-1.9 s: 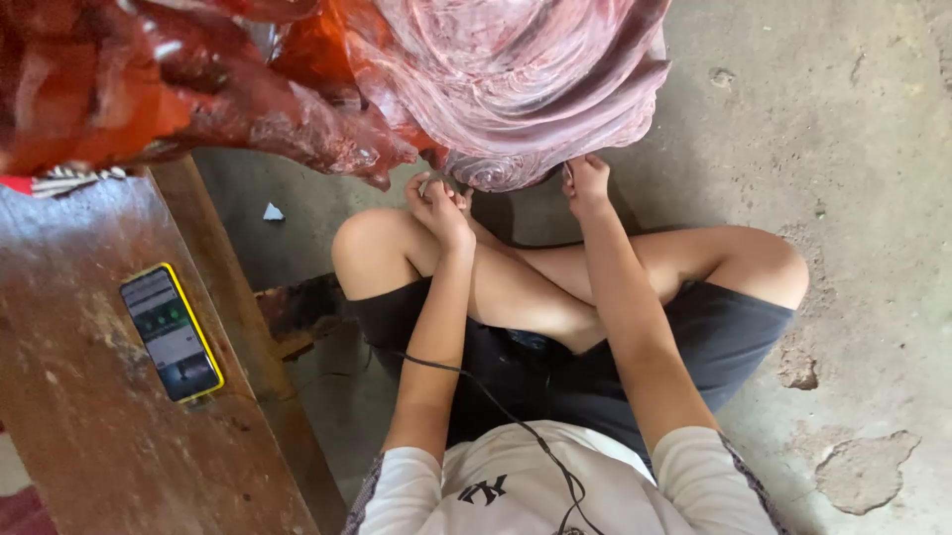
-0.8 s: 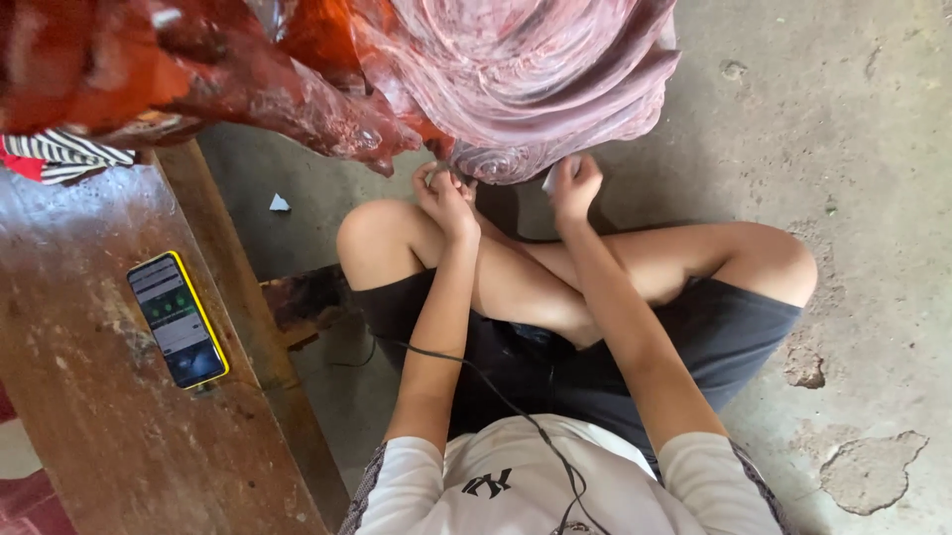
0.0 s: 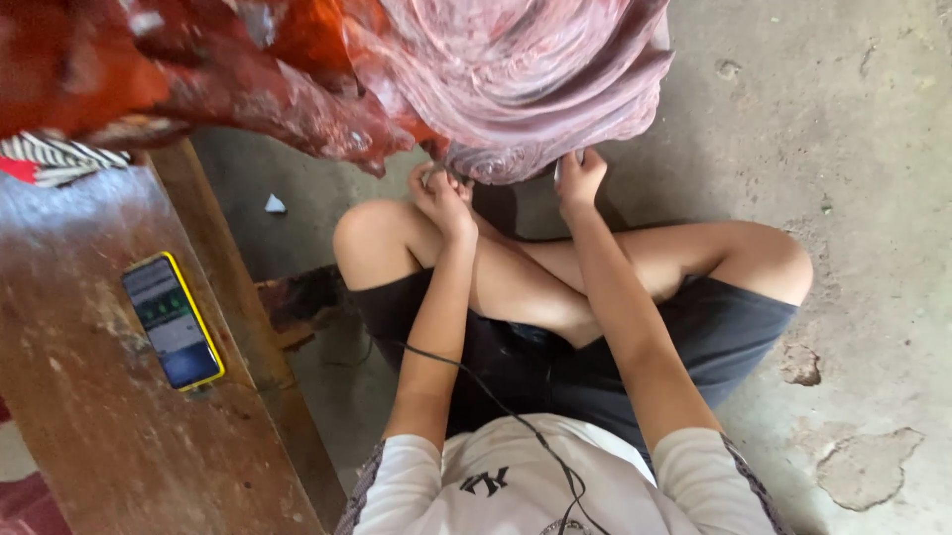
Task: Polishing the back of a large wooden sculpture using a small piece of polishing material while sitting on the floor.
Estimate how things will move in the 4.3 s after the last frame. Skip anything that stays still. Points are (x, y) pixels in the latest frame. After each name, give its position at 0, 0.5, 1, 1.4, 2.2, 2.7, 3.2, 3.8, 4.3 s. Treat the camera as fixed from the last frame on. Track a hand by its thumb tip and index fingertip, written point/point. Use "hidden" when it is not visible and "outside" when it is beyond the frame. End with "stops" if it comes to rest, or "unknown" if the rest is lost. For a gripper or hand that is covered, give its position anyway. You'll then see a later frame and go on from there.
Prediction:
small pale piece of sandpaper: (564, 166) (554, 175) (550, 177) (543, 185) (558, 172) (545, 185) (531, 193) (533, 195) (552, 186)
right hand: (573, 144)/(569, 161) (566, 157)/(565, 171) (562, 156)/(564, 171) (553, 162)/(554, 178) (569, 155)/(566, 174) (554, 166)/(555, 183) (541, 172)/(543, 184) (542, 174)/(545, 189) (566, 163)/(564, 179)

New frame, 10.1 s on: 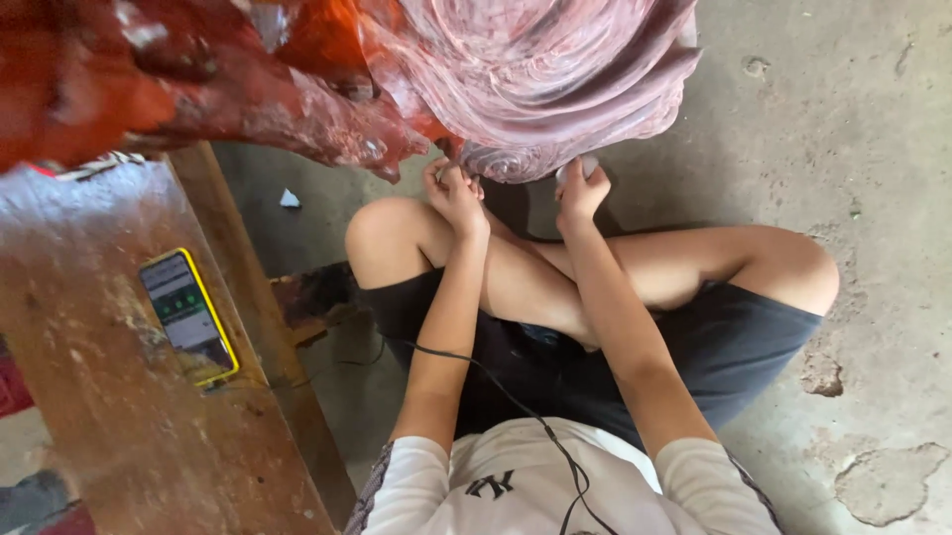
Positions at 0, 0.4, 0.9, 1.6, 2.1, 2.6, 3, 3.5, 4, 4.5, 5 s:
right hand: (580, 159)/(574, 168) (574, 157)/(569, 167) (580, 155)/(573, 167) (578, 155)/(578, 169) (559, 165)/(566, 177) (575, 157)/(575, 171) (577, 151)/(576, 165) (568, 161)/(569, 172) (578, 152)/(574, 162) (575, 153)/(573, 163) (569, 160)/(571, 168)

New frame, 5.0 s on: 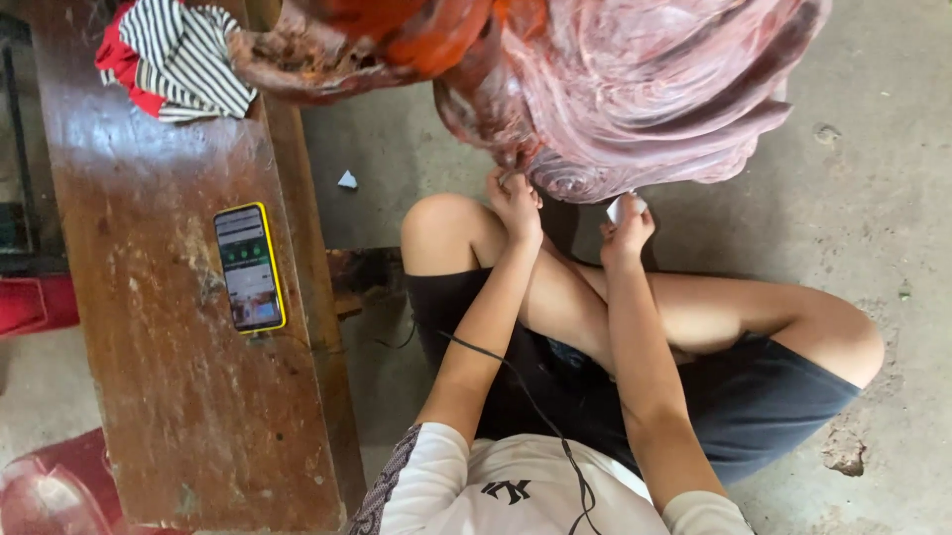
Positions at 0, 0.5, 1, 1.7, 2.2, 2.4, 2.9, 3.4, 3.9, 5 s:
small pale piece of sandpaper: (620, 208) (628, 200) (609, 207) (605, 207) (655, 199) (712, 189) (723, 184) (693, 192) (695, 188) (707, 194)
left hand: (521, 178)/(509, 168) (517, 182)/(507, 171) (515, 182)/(506, 172) (512, 184)/(501, 173) (501, 180)/(498, 174) (503, 178)/(498, 174) (507, 184)/(500, 173) (503, 177)/(493, 169) (505, 176)/(495, 169) (512, 181)/(498, 171)
right hand: (629, 191)/(629, 199) (635, 185)/(640, 190) (627, 192)/(625, 198) (629, 190)/(619, 202) (669, 193)/(664, 195) (725, 186)/(720, 191) (735, 179)/(725, 198) (706, 178)/(701, 191) (715, 177)/(709, 188) (717, 181)/(713, 188)

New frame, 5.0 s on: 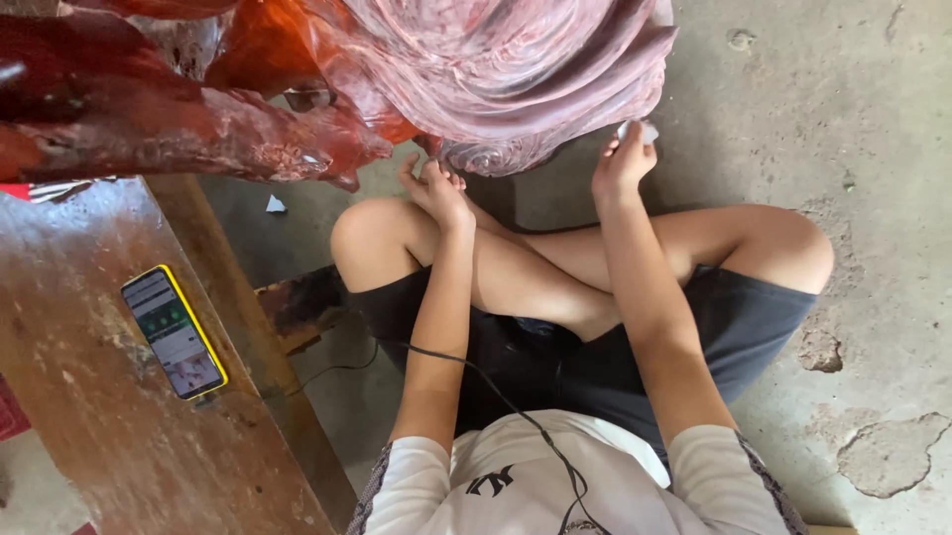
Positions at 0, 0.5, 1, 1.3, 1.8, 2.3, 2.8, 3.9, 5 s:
small pale piece of sandpaper: (634, 132) (628, 135) (626, 132) (631, 131) (633, 129) (616, 130) (598, 137) (631, 127) (616, 140)
right hand: (640, 116)/(639, 125) (631, 121)/(634, 131) (629, 118)/(632, 127) (635, 115)/(636, 124) (639, 116)/(640, 124) (626, 116)/(622, 129) (609, 118)/(604, 134) (646, 109)/(638, 123) (628, 123)/(623, 138)

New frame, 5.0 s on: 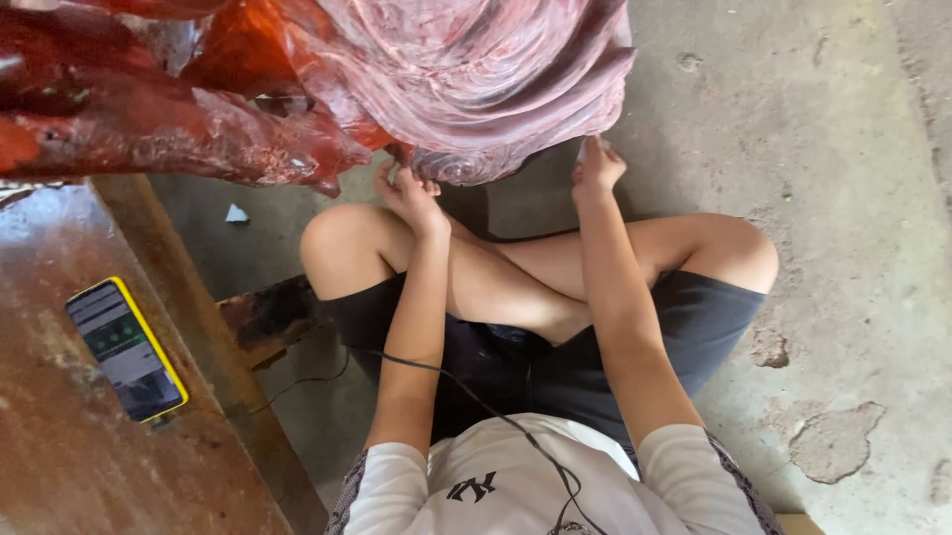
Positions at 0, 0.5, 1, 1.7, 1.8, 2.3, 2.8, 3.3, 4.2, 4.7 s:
small pale piece of sandpaper: (586, 150) (578, 145) (561, 146) (571, 141) (566, 144) (516, 185) (494, 196) (521, 181) stops
right hand: (596, 134)/(593, 148) (588, 127)/(585, 140) (577, 121)/(572, 137) (586, 125)/(579, 131) (581, 129)/(574, 138) (516, 161)/(515, 178) (488, 179)/(504, 200) (521, 162)/(520, 179) (508, 167)/(514, 174) (517, 162)/(519, 173)

